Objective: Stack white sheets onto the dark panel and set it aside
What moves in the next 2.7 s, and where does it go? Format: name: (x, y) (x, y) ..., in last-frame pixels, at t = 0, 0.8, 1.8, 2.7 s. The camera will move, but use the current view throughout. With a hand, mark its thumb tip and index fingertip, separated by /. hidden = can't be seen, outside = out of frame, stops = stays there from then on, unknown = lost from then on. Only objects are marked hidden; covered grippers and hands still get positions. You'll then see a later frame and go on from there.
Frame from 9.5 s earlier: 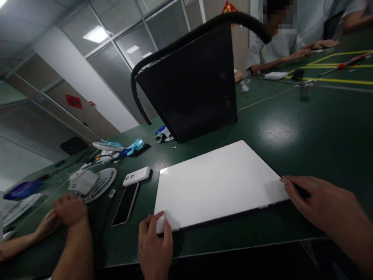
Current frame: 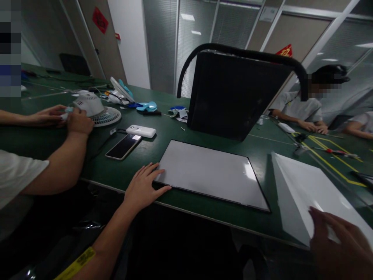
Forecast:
glossy translucent sheet: (318, 198) (216, 167) (213, 171) (212, 172)
left hand: (169, 187)/(163, 172) (168, 185)/(153, 156) (168, 186)/(164, 172) (169, 186)/(165, 173)
right hand: (315, 218)/(320, 212) (261, 203)/(261, 196) (264, 207)/(260, 202) (266, 209)/(259, 199)

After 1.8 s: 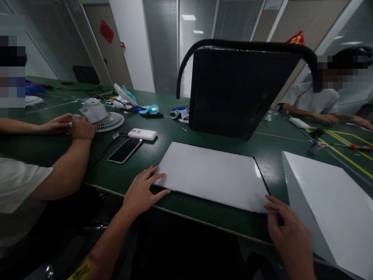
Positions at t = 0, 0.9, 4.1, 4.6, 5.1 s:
opaque white sheet: (332, 204) (332, 204) (332, 204) (299, 189) (269, 176)
left hand: (167, 190)/(163, 176) (168, 190)/(165, 176) (197, 228)/(222, 214) (157, 170)/(158, 171) (158, 171)/(157, 162)

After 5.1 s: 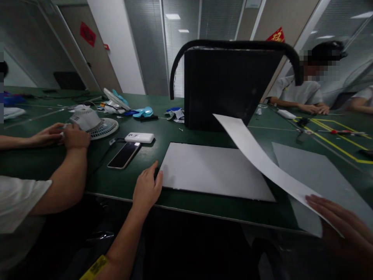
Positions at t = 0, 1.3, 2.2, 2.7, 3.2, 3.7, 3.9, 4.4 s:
opaque white sheet: (265, 165) (215, 169) (214, 169) (213, 169) (213, 169) hidden hidden hidden
frosted matte sheet: (321, 183) (321, 183) (321, 183) (321, 183) (284, 170) (216, 174) (216, 173) (216, 171)
left hand: (160, 172)/(159, 164) (162, 175)/(166, 169) (165, 175)/(166, 169) (165, 175)/(166, 169) (165, 175)/(165, 169) (160, 183)/(165, 169) (157, 173)/(162, 168) (157, 176)/(164, 175)
right hand: (307, 213)/(297, 200) (269, 201)/(262, 189) (268, 201)/(260, 189) (303, 241)/(311, 210) (317, 224)/(305, 202) (276, 200)/(267, 188) (274, 198)/(267, 187) (269, 198)/(270, 184)

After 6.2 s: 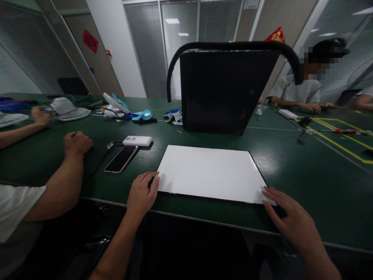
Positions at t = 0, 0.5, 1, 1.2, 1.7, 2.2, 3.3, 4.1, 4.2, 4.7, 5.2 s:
dark rectangular panel: (210, 173) (210, 173) (210, 173) (210, 173) (210, 173) (210, 173) (209, 172) (215, 193) (218, 205) (219, 220) (222, 220)
frosted matte sheet: (210, 173) (210, 173) (211, 173) (211, 172) (210, 172) (210, 172) (209, 171) (215, 192) (217, 203) (218, 219) (222, 219)
left hand: (158, 178)/(159, 175) (158, 178)/(159, 175) (158, 178)/(159, 176) (158, 178)/(159, 175) (165, 183)/(163, 171) (167, 186)/(165, 170) (164, 181)/(160, 170) (160, 213)/(157, 188) (154, 232)/(153, 201) (139, 251)/(152, 237) (162, 256)/(164, 238)
right hand: (266, 205)/(263, 193) (266, 204)/(264, 193) (266, 204)/(263, 192) (268, 203)/(266, 192) (270, 201)/(269, 192) (270, 201)/(269, 192) (272, 199)/(270, 192) (280, 257)/(290, 229) (286, 271)/(298, 245) outside/(282, 266) (266, 273)/(234, 246)

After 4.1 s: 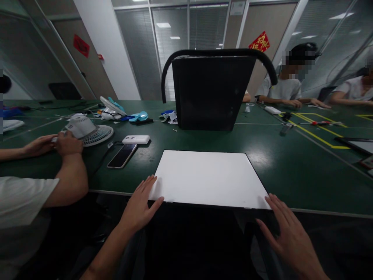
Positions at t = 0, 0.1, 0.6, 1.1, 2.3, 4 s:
dark rectangular panel: (207, 177) (209, 185) (210, 197) (213, 196) (293, 192) (233, 188)
frosted matte sheet: (207, 177) (209, 185) (210, 196) (213, 196) (285, 183) (295, 168)
left hand: (161, 196)/(157, 177) (157, 211)/(154, 187) (145, 225)/(155, 216) (164, 226)/(165, 215) (266, 172)/(265, 164) (203, 164)/(203, 163)
right hand: (259, 221)/(266, 199) (263, 231)/(271, 209) (260, 239)/(257, 222) (247, 232)/(222, 213) (272, 186)/(269, 170) (272, 160)/(271, 152)

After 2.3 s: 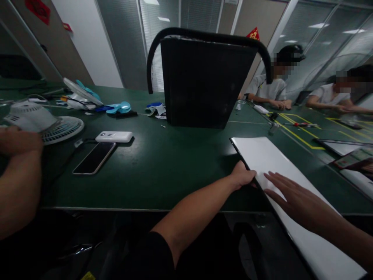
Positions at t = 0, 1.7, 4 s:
dark rectangular panel: (286, 196) (229, 196) (185, 158)
frosted matte sheet: (288, 194) (285, 171) (285, 167)
left hand: (260, 176)/(258, 167) (196, 171)/(196, 169) (147, 182)/(144, 173)
right hand: (267, 192)/(262, 174) (261, 161)/(260, 152) unknown

